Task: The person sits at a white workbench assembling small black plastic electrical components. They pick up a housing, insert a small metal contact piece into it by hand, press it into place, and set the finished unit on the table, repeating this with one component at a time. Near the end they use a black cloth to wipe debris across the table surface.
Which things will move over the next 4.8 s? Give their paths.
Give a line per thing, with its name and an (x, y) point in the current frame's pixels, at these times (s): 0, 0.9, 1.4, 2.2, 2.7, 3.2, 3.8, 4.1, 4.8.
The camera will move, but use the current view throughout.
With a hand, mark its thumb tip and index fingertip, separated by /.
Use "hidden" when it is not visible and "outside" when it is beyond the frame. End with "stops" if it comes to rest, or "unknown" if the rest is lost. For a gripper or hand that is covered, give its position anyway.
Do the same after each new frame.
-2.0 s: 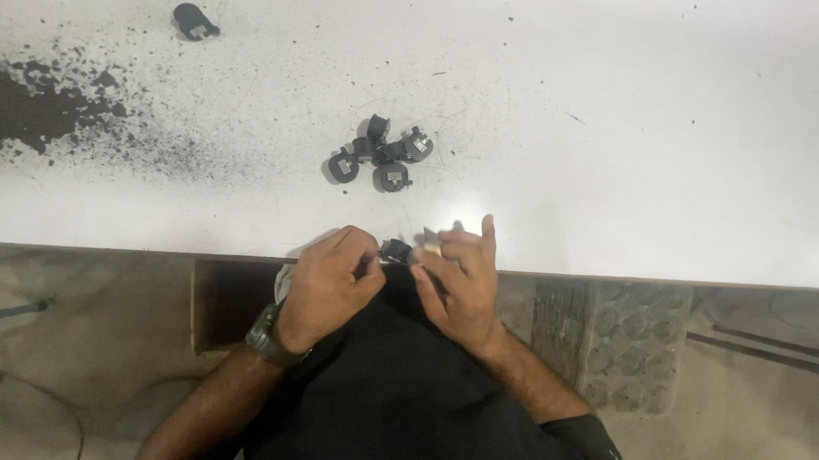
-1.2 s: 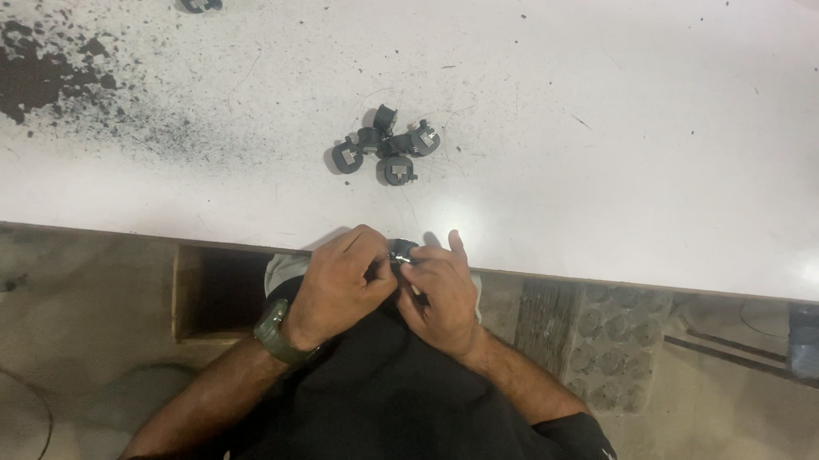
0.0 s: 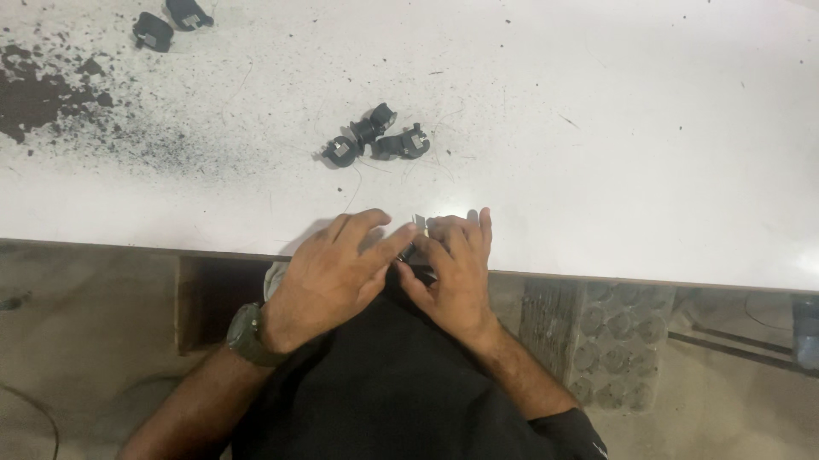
small blade with yellow taped grip: (426, 227) (425, 277) (420, 283) (420, 298) (420, 260) (410, 231) (406, 232) (412, 233) (417, 289)
black plastic spool component: (409, 252) (401, 247) (401, 247) (399, 249) (399, 244) (393, 255) (395, 255) (391, 253) (400, 252)
left hand: (383, 267)/(404, 227) (399, 271)/(389, 251) (389, 269)/(388, 260) (386, 264)/(386, 259) (383, 265)/(381, 249) (377, 261)/(377, 250) (380, 267)/(382, 256) (368, 264)/(366, 259) (382, 266)/(374, 266)
right hand: (403, 267)/(413, 236) (420, 278)/(426, 267) (407, 274)/(412, 269) (409, 281)/(410, 280) (419, 269)/(416, 267) (396, 273)/(400, 246) (393, 277)/(400, 250) (394, 271)/(402, 246) (408, 279)/(407, 271)

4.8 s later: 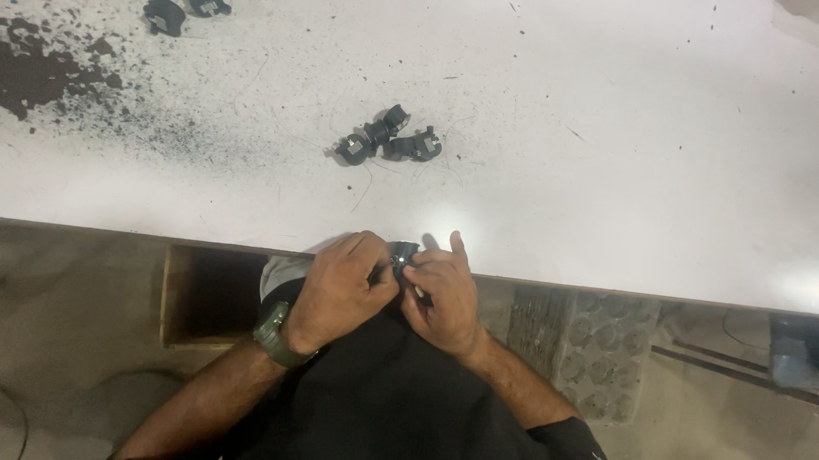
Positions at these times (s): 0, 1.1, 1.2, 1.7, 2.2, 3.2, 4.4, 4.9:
small blade with yellow taped grip: (417, 291) (412, 229) (416, 230) (423, 227) (417, 276) stops
black plastic spool component: (403, 253) (581, 145) stops
black plastic spool component: (353, 149) (401, 248) (404, 253) (404, 248) (402, 249) (403, 246) stops
left hand: (384, 267)/(377, 266) (387, 273)/(385, 248) (388, 277)/(390, 255) (374, 304)/(364, 278) (389, 263)/(386, 251) stops
right hand: (408, 281)/(409, 273) (393, 272)/(400, 235) (396, 275)/(403, 238) (395, 268)/(413, 238) (411, 275)/(419, 266) (404, 275)/(413, 270) stops

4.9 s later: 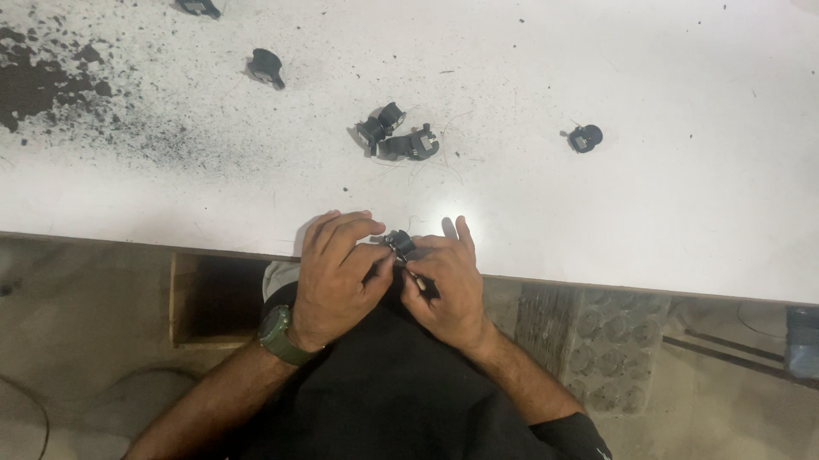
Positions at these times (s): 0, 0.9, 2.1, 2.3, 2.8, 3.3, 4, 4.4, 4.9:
small blade with yellow taped grip: (417, 280) (415, 283) (434, 229) (419, 219) (415, 227) (415, 228) (418, 293) (510, 215) (484, 208)
black plastic spool component: (399, 243) (398, 246) (395, 238) (394, 238) (391, 247) (393, 251) (404, 255) (508, 188) (578, 148)
black plastic spool component: (424, 144) (424, 144) (424, 144) (424, 144) (424, 144) (424, 144) (424, 144) (424, 144) (430, 205)
left hand: (389, 260)/(384, 251) (385, 255)/(380, 254) (386, 259)/(371, 228) (376, 254)/(374, 245) (375, 269)/(369, 264) (371, 261)/(367, 256) (389, 269)/(380, 269) (402, 195)/(399, 151) (425, 222)/(432, 198)
right hand: (409, 274)/(412, 266) (409, 276)/(414, 271) (430, 252)/(427, 239) (396, 260)/(407, 226) (393, 266)/(405, 243) (400, 270)/(407, 243) (407, 284)/(410, 276) (501, 225)/(509, 211) (475, 234)/(470, 215)

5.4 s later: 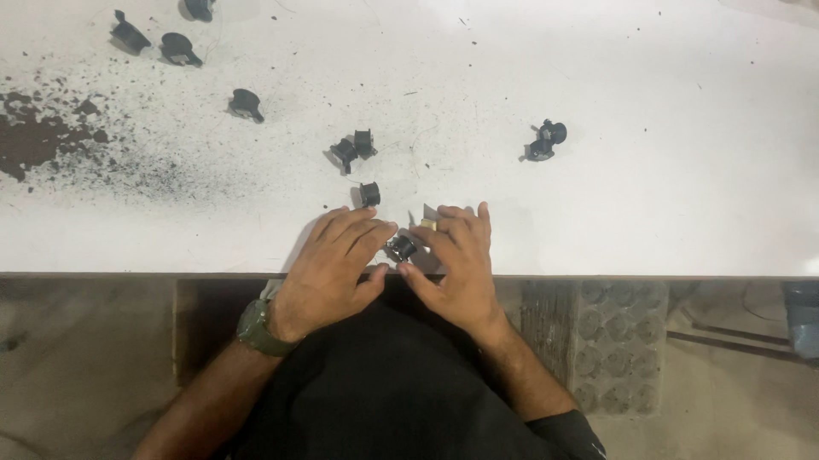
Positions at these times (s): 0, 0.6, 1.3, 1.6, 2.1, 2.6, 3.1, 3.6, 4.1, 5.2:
small blade with yellow taped grip: (429, 221) (456, 219) (433, 219) (445, 222) (428, 239) (423, 242) (431, 284) (427, 287) (427, 289) (437, 224)
left hand: (384, 268)/(392, 226) (386, 263)/(377, 237) (389, 269)/(384, 267) (394, 280)/(378, 263) (404, 274)/(403, 258) (388, 270)/(383, 265) (395, 267)/(393, 257) (390, 269)/(389, 266) (391, 265)/(389, 260) (388, 259)/(393, 234)
right hand: (407, 265)/(413, 234) (440, 244)/(442, 228) (420, 241)/(423, 234) (434, 241)/(430, 232) (420, 241)/(432, 225) (413, 243)/(422, 228) (416, 275)/(424, 266) (411, 276)/(416, 266) (412, 279)/(417, 271) (418, 267)/(427, 237)

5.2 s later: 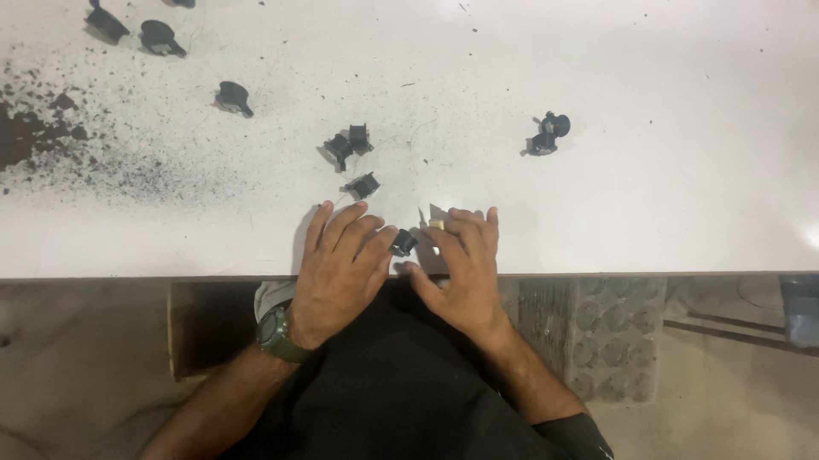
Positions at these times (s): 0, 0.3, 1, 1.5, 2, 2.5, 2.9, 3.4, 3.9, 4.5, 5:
small blade with yellow taped grip: (436, 221) (428, 226) (420, 230) (415, 234) (415, 232) (415, 232) (441, 288) (420, 290) (427, 291) (424, 286) (436, 285)
black plastic spool component: (403, 243) (402, 247) (394, 254) (391, 256) (390, 256) (391, 256) (398, 256) (399, 252) stops
left hand: (386, 257)/(390, 231) (388, 262)/(390, 244) (379, 263)/(378, 252) (379, 269)/(379, 260) (364, 262)/(365, 255) (376, 262)/(374, 262) (381, 265)/(379, 265) stops
right hand: (416, 265)/(426, 235) (403, 262)/(411, 234) (391, 270)/(402, 244) (387, 276)/(397, 246) (394, 276)/(399, 245) (394, 273)/(399, 242) (410, 277)/(417, 264) (401, 286)/(406, 275) (406, 285)/(411, 276) (403, 281)/(404, 270) (410, 278)/(412, 266)

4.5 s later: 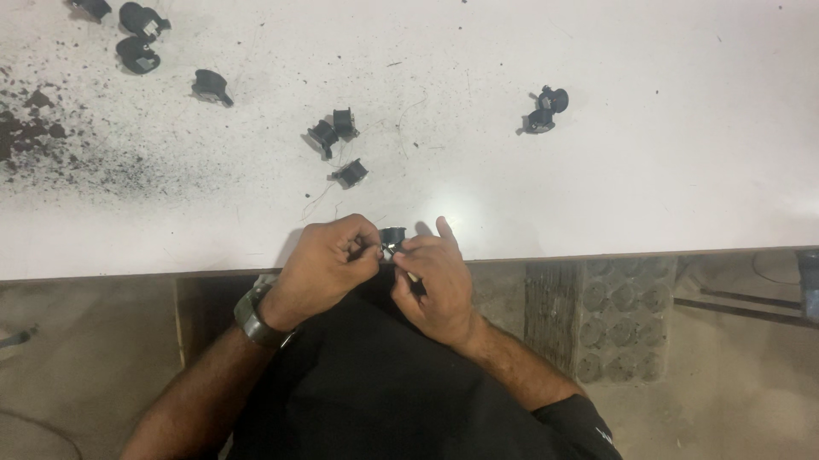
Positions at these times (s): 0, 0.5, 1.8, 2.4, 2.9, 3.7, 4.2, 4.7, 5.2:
small blade with yellow taped grip: (412, 276) (424, 274) (517, 85) stops
left hand: (377, 252)/(376, 249) (380, 252)/(376, 250) (271, 163)/(268, 146) (368, 264)/(407, 233) (381, 261)/(417, 228) (415, 265)/(430, 190) (405, 300)/(427, 219) (350, 233)/(357, 170) (345, 213)/(352, 165)
right hand: (399, 269)/(398, 258) (406, 266)/(406, 254) (541, 178)/(558, 160) (419, 246)/(404, 214) (424, 243)/(408, 215) (430, 218)/(417, 200) (429, 252)/(419, 230) (400, 231)/(405, 192) (619, 67)/(640, 30)

